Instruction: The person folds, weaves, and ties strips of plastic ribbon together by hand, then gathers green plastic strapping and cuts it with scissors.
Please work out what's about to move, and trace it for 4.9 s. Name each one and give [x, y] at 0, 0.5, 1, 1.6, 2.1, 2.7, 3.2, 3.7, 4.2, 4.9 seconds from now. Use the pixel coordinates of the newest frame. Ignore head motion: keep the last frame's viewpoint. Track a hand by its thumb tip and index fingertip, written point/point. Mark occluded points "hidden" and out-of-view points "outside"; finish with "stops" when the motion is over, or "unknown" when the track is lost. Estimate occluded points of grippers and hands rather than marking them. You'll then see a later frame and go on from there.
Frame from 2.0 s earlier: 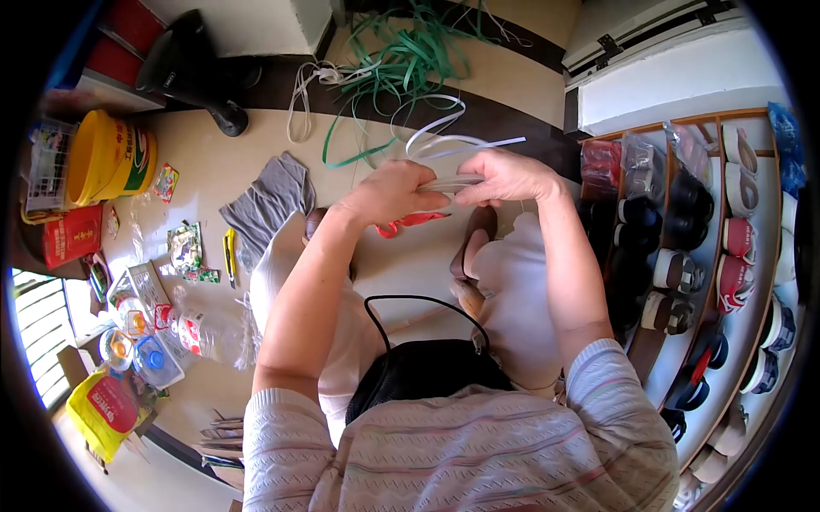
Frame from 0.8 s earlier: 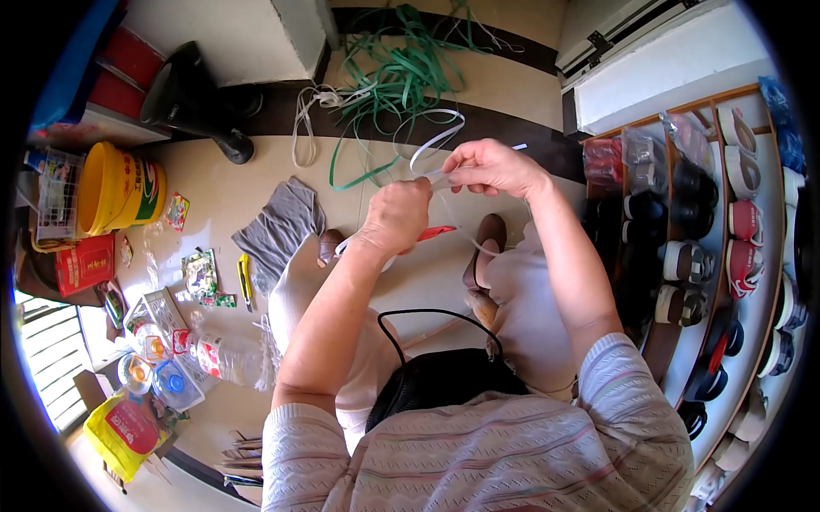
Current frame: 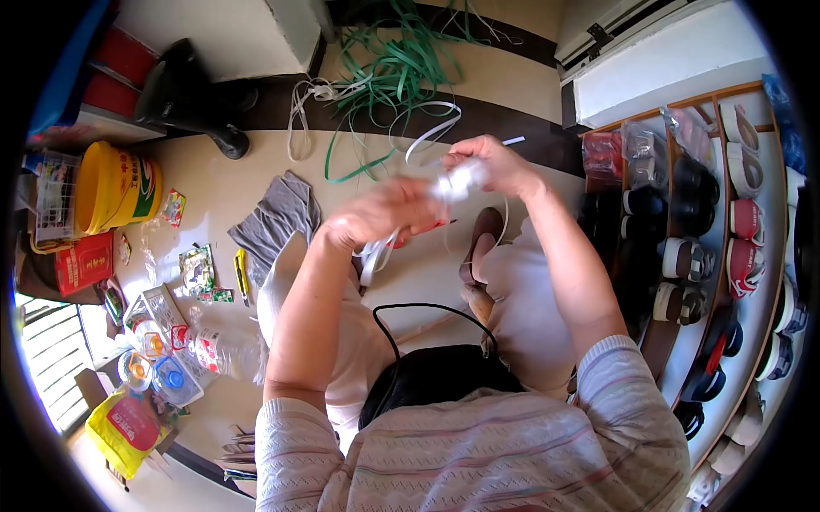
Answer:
folded white plastic strap bundle: [429, 198] [367, 176] [388, 155] [429, 220] [384, 175] [395, 161] [372, 141] [373, 148] [371, 133] [362, 128]
left hand: [440, 208]/[443, 219] [368, 189]/[362, 188] [396, 170]/[393, 175] [421, 227]/[435, 214] [389, 181]/[385, 165] [397, 160]/[395, 153] [372, 148]/[366, 134] [377, 144]/[375, 134] [358, 109]/[368, 104] [368, 135]/[356, 128]
right hand: [443, 165]/[448, 180] [429, 226]/[433, 224] [432, 182]/[439, 192] [455, 185]/[463, 193] [418, 208]/[420, 200] [405, 172]/[398, 169] [403, 168]/[395, 172] [413, 168]/[394, 183] [378, 198]/[365, 238] [421, 132]/[419, 159]

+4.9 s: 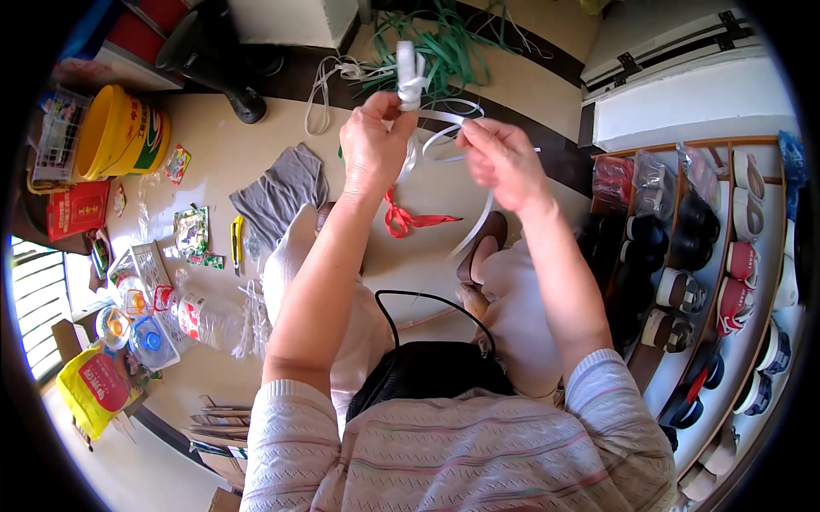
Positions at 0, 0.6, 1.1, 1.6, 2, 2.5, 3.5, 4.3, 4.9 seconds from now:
folded white plastic strap bundle: [409, 108] [408, 132] [407, 121] [399, 138] [404, 126] [413, 133] [420, 150] [460, 214] [453, 181]
left hand: [410, 116]/[398, 107] [399, 110]/[405, 112] [388, 101]/[391, 105] [396, 128]/[391, 128] [384, 100]/[391, 102] [411, 131]/[403, 128] [424, 148]/[415, 147] [460, 220]/[458, 211] [451, 153]/[459, 178]
right hand: [471, 122]/[462, 148] [457, 142]/[458, 158] [405, 189]/[388, 210] [458, 138]/[454, 154] [418, 181]/[413, 196] [434, 154]/[435, 160] [456, 145]/[458, 141] [481, 210]/[477, 204] [498, 126]/[474, 116]

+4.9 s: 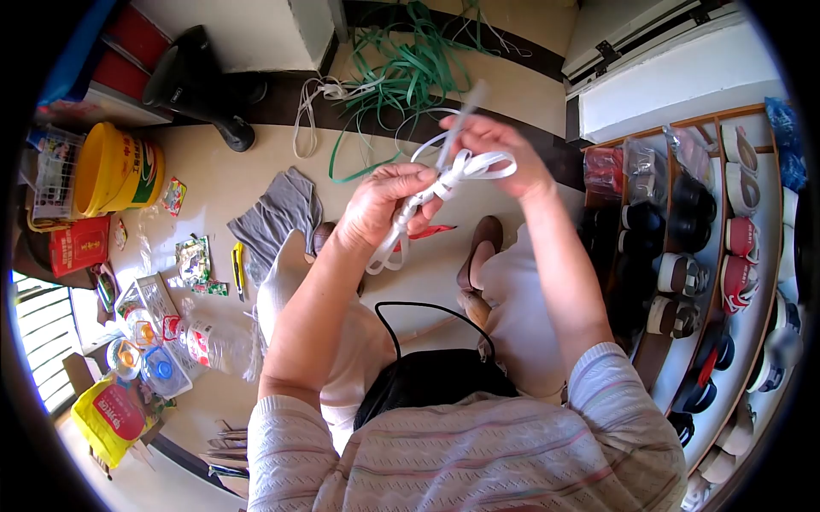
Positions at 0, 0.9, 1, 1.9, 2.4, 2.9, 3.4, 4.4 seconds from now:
folded white plastic strap bundle: [429, 195] [389, 158] [391, 156] [399, 161] [404, 161] [419, 166] stops
left hand: [424, 168]/[436, 191] [380, 124]/[399, 143] [382, 125]/[400, 144] [385, 124]/[406, 140] [397, 126]/[407, 137] [422, 140]/[425, 143] [426, 145]/[421, 131] [415, 135]/[418, 138]
right hand: [470, 135]/[446, 127] [427, 149]/[424, 139] [418, 161]/[413, 145] [418, 171]/[415, 188] [424, 168]/[419, 187] [439, 158]/[431, 180] [434, 159]/[430, 179] [431, 163]/[433, 170]

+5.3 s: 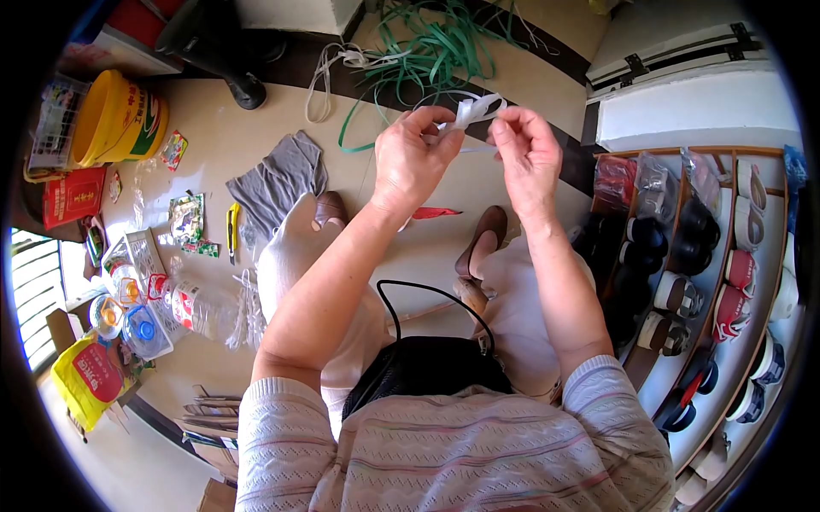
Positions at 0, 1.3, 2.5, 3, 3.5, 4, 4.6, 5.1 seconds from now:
folded white plastic strap bundle: [455, 124] [457, 168] [478, 69] [281, 235] [266, 259] stops
loose white plastic strap: [471, 148] [471, 148] [471, 148] [471, 148] [471, 148] [471, 148] [531, 163] [499, 202]
left hand: [457, 135]/[447, 122] [453, 189]/[449, 173] [405, 89]/[388, 82] [465, 241]/[480, 226] [435, 236]/[436, 235] [438, 234]/[442, 223] [422, 239]/[425, 227] [427, 235]/[430, 216]
right hand: [500, 122]/[500, 117] [477, 168]/[476, 170] [464, 117]/[447, 119] [235, 224]/[228, 200] [445, 173]/[447, 163] [422, 127]/[428, 125] [584, 191]/[583, 184] [481, 74]/[496, 66]

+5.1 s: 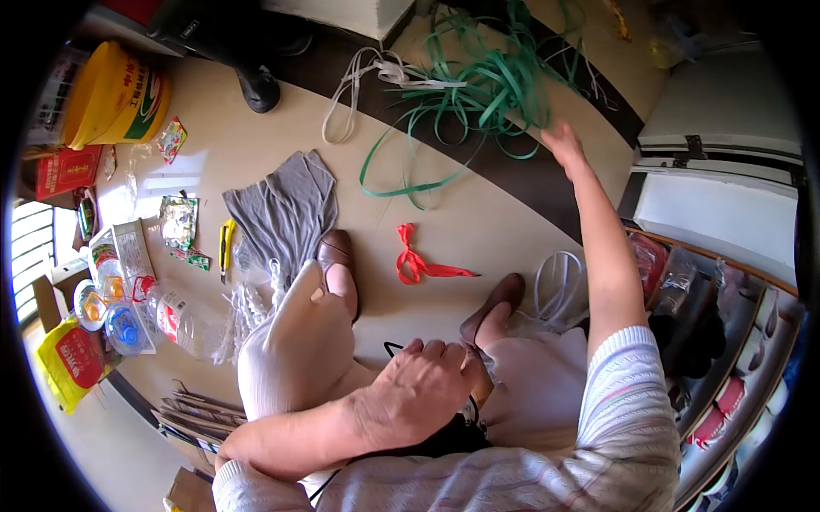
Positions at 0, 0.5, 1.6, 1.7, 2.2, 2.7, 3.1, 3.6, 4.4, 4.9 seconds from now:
tangled white plastic strap: [368, 79] [368, 79] [370, 83] [366, 84] [448, 269] [628, 333] [540, 224] [629, 262] [538, 283] [538, 283]
tangle of green plastic strapping: [487, 90] [484, 91] [487, 92] [487, 92] [487, 92] [487, 92] [487, 92] [487, 92] [487, 92] [441, 123]
left hand: [455, 391]/[463, 368] [405, 392]/[420, 364] [409, 405]/[426, 377] [406, 407]/[420, 380] [412, 324]/[415, 253] [577, 386]/[589, 359] [548, 290]/[534, 274] [484, 257]/[476, 237] [453, 374]/[464, 351] [426, 386]/[432, 359]
right hand: [542, 132]/[559, 123] [513, 99]/[529, 83] [426, 120]/[428, 114] [419, 123]/[417, 120] [627, 325]/[612, 317] [728, 403]/[746, 383] [549, 362]/[602, 306] [658, 289]/[665, 277] [555, 167]/[572, 154] [426, 181]/[421, 165]

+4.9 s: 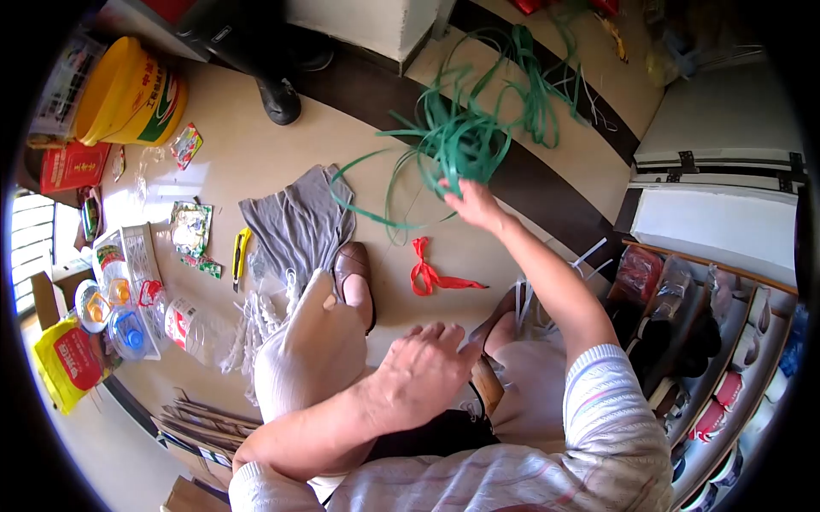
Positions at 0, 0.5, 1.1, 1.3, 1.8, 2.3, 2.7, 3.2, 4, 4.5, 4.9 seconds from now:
tangle of green plastic strapping: [461, 143] [579, 296] [589, 291] [625, 322] [519, 336] [565, 329] [534, 392] [492, 333] [476, 369] [393, 292] [472, 332]
red scissors: [433, 278] [433, 278] [458, 322] [471, 343] [462, 382] [439, 421] stops
left hand: [462, 375]/[468, 350] [510, 330]/[507, 240] [404, 208]/[417, 193] [316, 200]/[337, 175] [297, 211]/[301, 198] [464, 252]/[428, 177] [570, 321]/[581, 271] [520, 231]/[548, 218] [518, 278]/[505, 262] [554, 302]/[547, 284] [519, 310]/[512, 288]
right hand: [447, 196]/[442, 182] [698, 322]/[675, 303] unknown

